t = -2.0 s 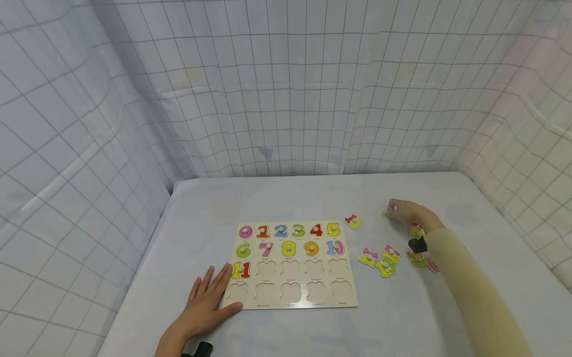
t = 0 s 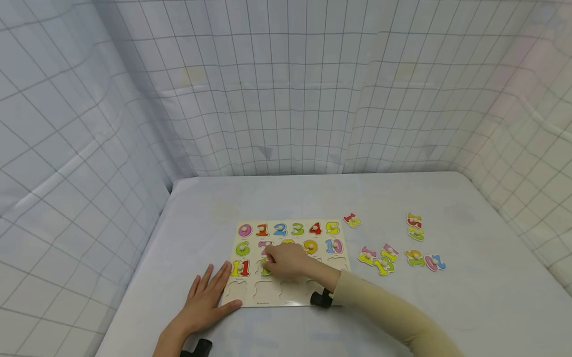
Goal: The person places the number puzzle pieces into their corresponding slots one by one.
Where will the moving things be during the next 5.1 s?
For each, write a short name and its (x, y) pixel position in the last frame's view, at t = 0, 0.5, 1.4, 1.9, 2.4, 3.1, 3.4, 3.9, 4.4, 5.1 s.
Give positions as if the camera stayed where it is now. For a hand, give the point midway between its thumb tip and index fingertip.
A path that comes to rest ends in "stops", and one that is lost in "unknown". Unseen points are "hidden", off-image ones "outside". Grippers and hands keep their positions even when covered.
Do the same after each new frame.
yellow and green number 13 puzzle piece: (384, 266) (384, 266) (384, 266) (384, 266) (384, 266) (384, 266) (381, 266) (381, 264) (343, 258) (292, 268)
right hand: (261, 264) (257, 266) (255, 269) (273, 261) (341, 252) (373, 266) (373, 266) (371, 264) (332, 258) (285, 267)

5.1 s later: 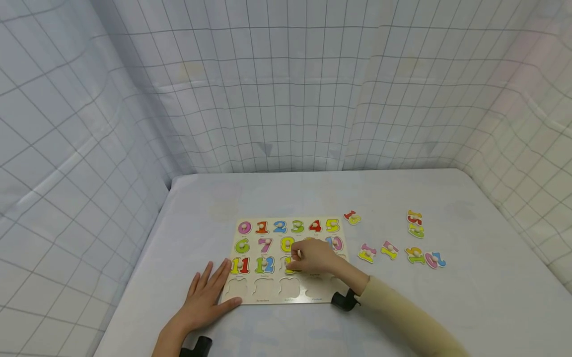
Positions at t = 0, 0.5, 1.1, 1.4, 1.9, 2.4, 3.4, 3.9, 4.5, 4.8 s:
pink and yellow number 14 puzzle piece: (367, 253) (367, 253) (367, 253) (367, 253) (367, 253) (367, 253) (365, 252) (360, 247) (322, 254) (312, 261)
right hand: (284, 265) (278, 264) (278, 265) (279, 265) (280, 265) (309, 255) (358, 254) (349, 250) (314, 257) (306, 262)

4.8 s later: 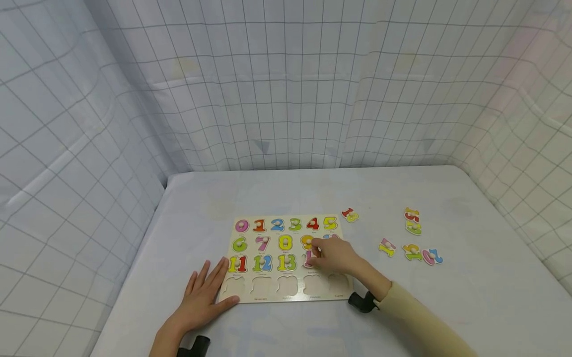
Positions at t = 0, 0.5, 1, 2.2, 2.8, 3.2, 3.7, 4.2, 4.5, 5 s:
orange and red number 15 puzzle piece: (412, 214) (412, 214) (412, 214) (412, 214) (412, 214) (410, 215) (410, 215) (395, 209) (369, 215) (342, 254)
right hand: (304, 260) (300, 261) (301, 261) (384, 214) (407, 211) (403, 212) (402, 218) (385, 210) (360, 220) (334, 254)

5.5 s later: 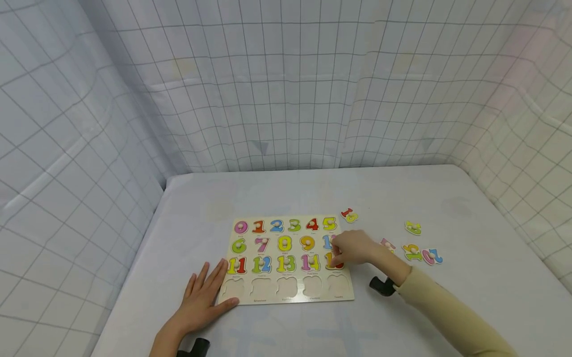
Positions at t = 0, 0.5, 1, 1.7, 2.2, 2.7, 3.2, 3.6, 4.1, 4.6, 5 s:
green and orange number 16 puzzle piece: (412, 252) (412, 252) (412, 252) (412, 252) (412, 252) (412, 252) (412, 252) (412, 252) (411, 250) (407, 254) (359, 255)
right hand: (326, 262) (325, 263) (326, 264) (355, 252) (398, 244) (389, 233) (415, 223) (409, 238) (402, 253) (398, 252) (349, 253)

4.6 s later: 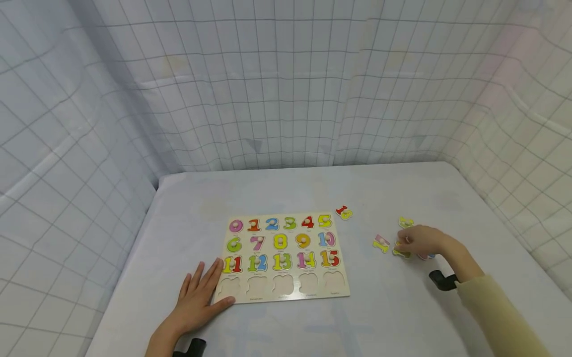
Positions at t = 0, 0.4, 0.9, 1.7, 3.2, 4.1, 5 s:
green and orange number 16 puzzle piece: (401, 249) (355, 251) (274, 280) (227, 286) (226, 289) (229, 285) (229, 285)
right hand: (392, 248) (345, 250) (266, 274) (220, 282) (220, 287) (238, 281) (359, 238)

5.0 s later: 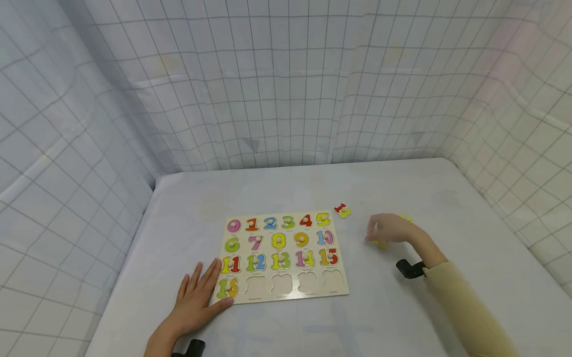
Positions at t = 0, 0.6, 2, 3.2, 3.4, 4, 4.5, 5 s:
yellow and pink number 17 puzzle piece: (380, 243) (380, 241) (304, 260) (255, 286) stops
right hand: (358, 238) (369, 241) (294, 259) (246, 286) (244, 286) (246, 289) (270, 262) (321, 214)

